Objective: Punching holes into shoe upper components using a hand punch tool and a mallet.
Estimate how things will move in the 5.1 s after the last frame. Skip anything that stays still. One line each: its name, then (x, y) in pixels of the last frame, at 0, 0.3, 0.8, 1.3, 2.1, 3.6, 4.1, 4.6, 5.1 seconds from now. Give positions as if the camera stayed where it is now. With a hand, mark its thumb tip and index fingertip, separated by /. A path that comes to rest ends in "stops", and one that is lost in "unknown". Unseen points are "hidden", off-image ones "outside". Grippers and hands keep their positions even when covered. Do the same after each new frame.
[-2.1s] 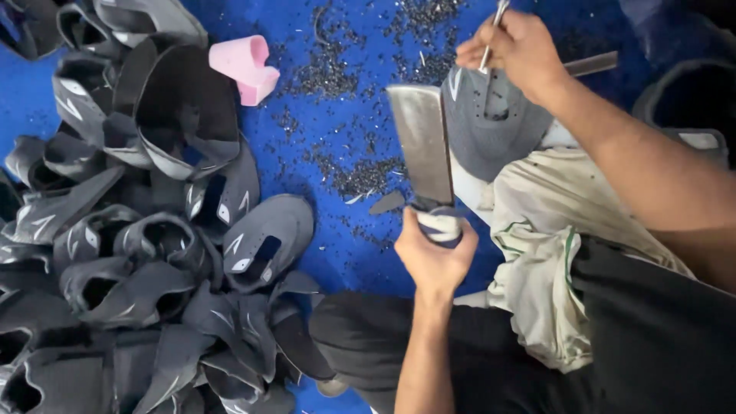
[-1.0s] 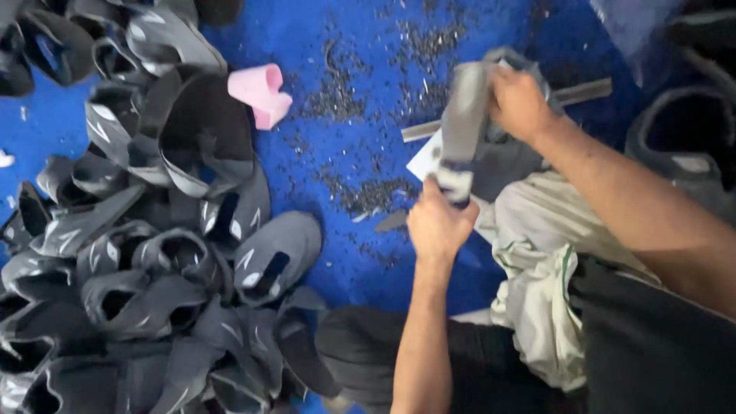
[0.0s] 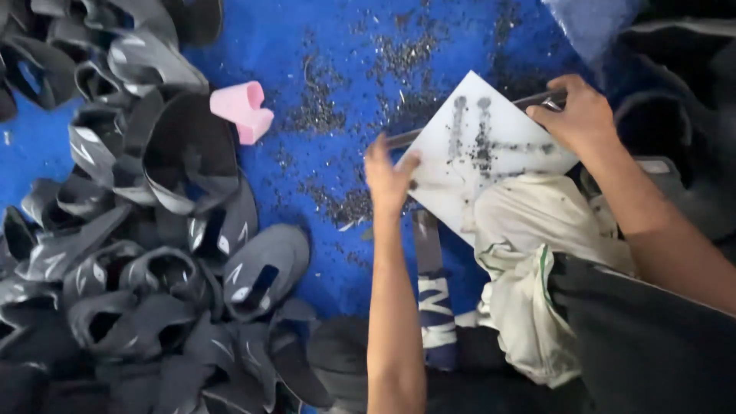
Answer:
flat metal bar mallet with wrapped handle: (434, 287) (434, 287) (434, 287) (434, 287) (434, 287) (404, 233) (440, 205) (465, 206) (416, 326)
slim steel hole punch: (552, 105) (549, 111) (572, 112) hidden hidden (472, 134) (494, 96) (479, 147) (479, 112)
gray shoe upper with white markings: hidden hidden hidden (590, 88) (467, 127) stops
white square cutting board: (483, 155) (477, 164) (483, 161) (479, 162) (456, 161) stops
left hand: (412, 159)/(381, 139) (421, 162)/(406, 149) (424, 169)/(409, 157) (432, 204)/(409, 183) (427, 180)/(447, 149) (458, 299)/(406, 253) (468, 252)/(445, 246) (480, 247)/(450, 237) (474, 240)/(435, 233)
right hand: (535, 117)/(558, 88) (530, 119)/(553, 104) (559, 119)/(579, 92) (614, 96)/(608, 54) (521, 144)/(487, 113) (476, 141)/(468, 142) (482, 105)/(478, 114) (486, 143)/(466, 140) (474, 123)/(464, 123)

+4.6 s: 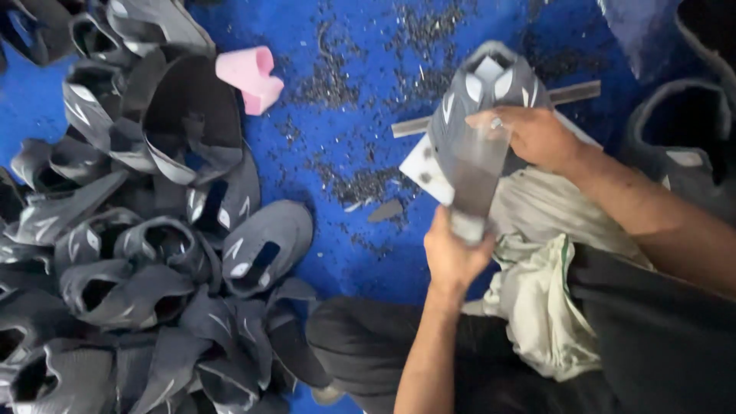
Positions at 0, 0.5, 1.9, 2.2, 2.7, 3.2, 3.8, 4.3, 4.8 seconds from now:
flat metal bar mallet with wrapped handle: (475, 190) (414, 318) (470, 151) (418, 201) (454, 169) (458, 163) (452, 160) (453, 152) (408, 231)
slim steel hole punch: (496, 123) (499, 84) (520, 48) (472, 96) hidden hidden (479, 71) (476, 68) (474, 65)
left hand: (486, 233)/(454, 221) (483, 231)/(442, 221) (483, 212)/(456, 197) (456, 246)/(431, 242) (464, 228)/(441, 215) (464, 220)/(439, 214) (469, 214)/(443, 202) (466, 211)/(439, 199) (459, 194)/(424, 182)
right hand: (504, 120)/(481, 115) (492, 96)/(481, 95) (515, 47)/(507, 57) (468, 96)/(466, 99) (471, 115)/(458, 108) (472, 110)/(461, 101) (475, 79)/(467, 76) (470, 84)/(461, 81) (464, 71)/(462, 63)

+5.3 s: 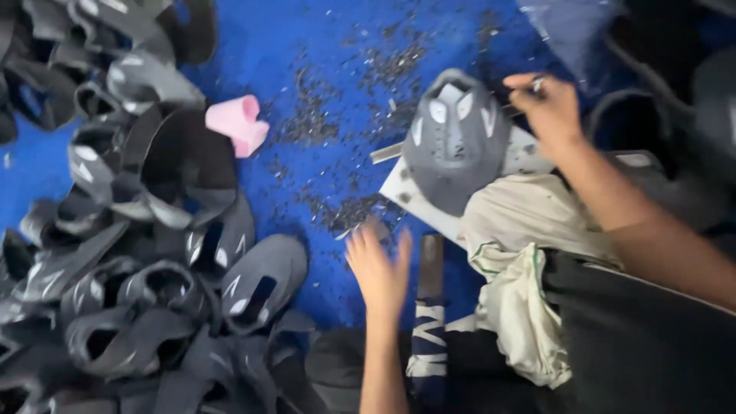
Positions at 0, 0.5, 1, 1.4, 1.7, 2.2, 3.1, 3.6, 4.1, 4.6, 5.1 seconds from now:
flat metal bar mallet with wrapped handle: (429, 316) (429, 316) (429, 316) (429, 316) (429, 316) (429, 316) (429, 316) (429, 316) (429, 316) (438, 289) (400, 228)
slim steel hole punch: (536, 86) (660, 130) (506, 161) hidden hidden hidden (587, 121) (544, 155) (504, 188) (487, 133) (471, 133)
gray shoe upper with white markings: (638, 161) (658, 172) (534, 215) (467, 172) (456, 71) (464, 138) (465, 135) (465, 142) (453, 150) (456, 138) (456, 138)
white square cutting board: (466, 184) (466, 184) (466, 184) (466, 184) (466, 184) (466, 184) (474, 168) (463, 173) stops
long thin metal strip: (460, 131) (460, 131) (460, 131) (460, 131) (460, 131) (460, 131) (478, 128) stops
left hand: (411, 231)/(380, 218) (357, 227)/(360, 204) (528, 244)/(560, 219) (428, 176)/(420, 159) (408, 108)/(423, 75) (439, 210)/(465, 178) (412, 168)/(398, 151) (441, 202)/(454, 171) (465, 230)/(477, 202) (461, 315)/(419, 281) (453, 300)/(405, 262)
right hand: (515, 96)/(513, 82) (624, 136)/(635, 128) (498, 169)/(500, 155) (521, 203)/(493, 144) (502, 73)/(483, 42) (516, 178)/(486, 143) (565, 123)/(567, 109) (518, 177)/(484, 150) (511, 189)/(480, 174) (478, 136)/(472, 136) (472, 141)/(465, 141)

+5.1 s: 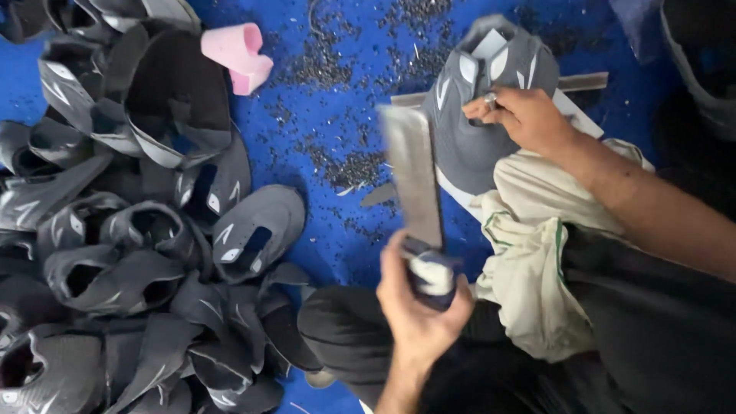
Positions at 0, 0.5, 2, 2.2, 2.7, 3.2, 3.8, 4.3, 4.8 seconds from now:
flat metal bar mallet with wrapped handle: (419, 207) (458, 187) (377, 323) (478, 131) (398, 303) (414, 189) (438, 181) (454, 154) (414, 240)
slim steel hole punch: (489, 103) (524, 70) (499, 62) (499, 57) (499, 44) (467, 96) (470, 98) (468, 92) (466, 85)
left hand: (461, 283)/(412, 240) (479, 236)/(454, 225) (468, 230)/(429, 220) (478, 204)/(450, 189) (466, 219)/(436, 212) (458, 237)/(431, 237) (463, 229)/(437, 219) (462, 218)/(437, 207) (463, 213)/(432, 202)
right hand: (489, 112)/(482, 111) (508, 82)/(501, 89) (489, 61)/(483, 69) (487, 80)/(477, 77) (495, 55)/(488, 56) (464, 86)/(461, 89) (460, 97)/(453, 97) (466, 109)/(455, 106) (464, 93)/(455, 85)

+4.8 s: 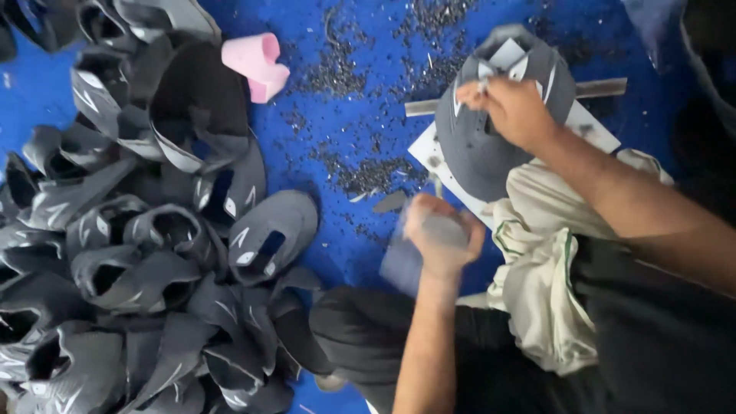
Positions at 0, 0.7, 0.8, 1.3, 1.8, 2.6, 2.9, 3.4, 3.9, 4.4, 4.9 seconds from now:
flat metal bar mallet with wrapped handle: (423, 244) (452, 167) (433, 173) (464, 134) (454, 273) (454, 273) (454, 273) (454, 273) (454, 273) (442, 267) (390, 339)
slim steel hole punch: (482, 85) (493, 68) (501, 30) (497, 64) (575, 63) (610, 178) hidden hidden hidden (509, 101) (508, 107)
gray shoe upper with white markings: (501, 114) (501, 114) (501, 114) (501, 114) (525, 93) hidden hidden hidden hidden hidden hidden
gray shoe upper with white markings: (713, 67) (713, 67) (713, 67) (713, 67) (713, 67) (637, 36) (487, 122) (507, 104) (503, 129) (502, 103) (502, 103)
left hand: (474, 216)/(443, 204) (475, 212)/(449, 204) (465, 221)/(442, 219) (476, 197)/(447, 186) (446, 128)/(412, 117) (461, 188)/(447, 165) (449, 130)/(440, 119) (443, 148)/(472, 127) (482, 222)/(500, 191) (458, 285)/(425, 259) (481, 268)/(423, 233)
right hand: (479, 93)/(470, 85) (488, 58)/(479, 61) (494, 22)/(488, 37) (494, 72)/(479, 65) (555, 74)/(564, 56) (601, 181)/(603, 155) (534, 132)/(556, 75) (570, 109)/(534, 74) (550, 179)/(519, 154) (502, 98)/(499, 99) (506, 115)/(500, 113)

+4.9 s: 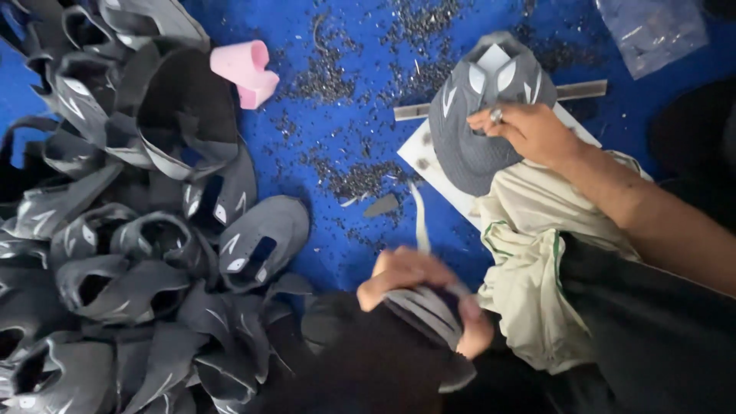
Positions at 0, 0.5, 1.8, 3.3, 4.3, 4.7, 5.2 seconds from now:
flat metal bar mallet with wrapped handle: (379, 362) (425, 200) (410, 331) (394, 331) (350, 255) (434, 169) (441, 175)
slim steel hole punch: (496, 116) (506, 85) (510, 64) (465, 110) (473, 79) (485, 50) (482, 62)
left hand: (473, 280)/(413, 248) (474, 254)/(439, 243) (480, 234)/(439, 223) (460, 252)/(428, 248) (462, 229)/(431, 226) (467, 222)/(443, 217) (469, 215)/(443, 208)
right hand: (494, 124)/(488, 122) (501, 80)/(496, 87) (500, 69)/(493, 73) (463, 121)/(457, 121) (468, 73)/(462, 78) (472, 55)/(463, 64) (473, 61)/(469, 65)

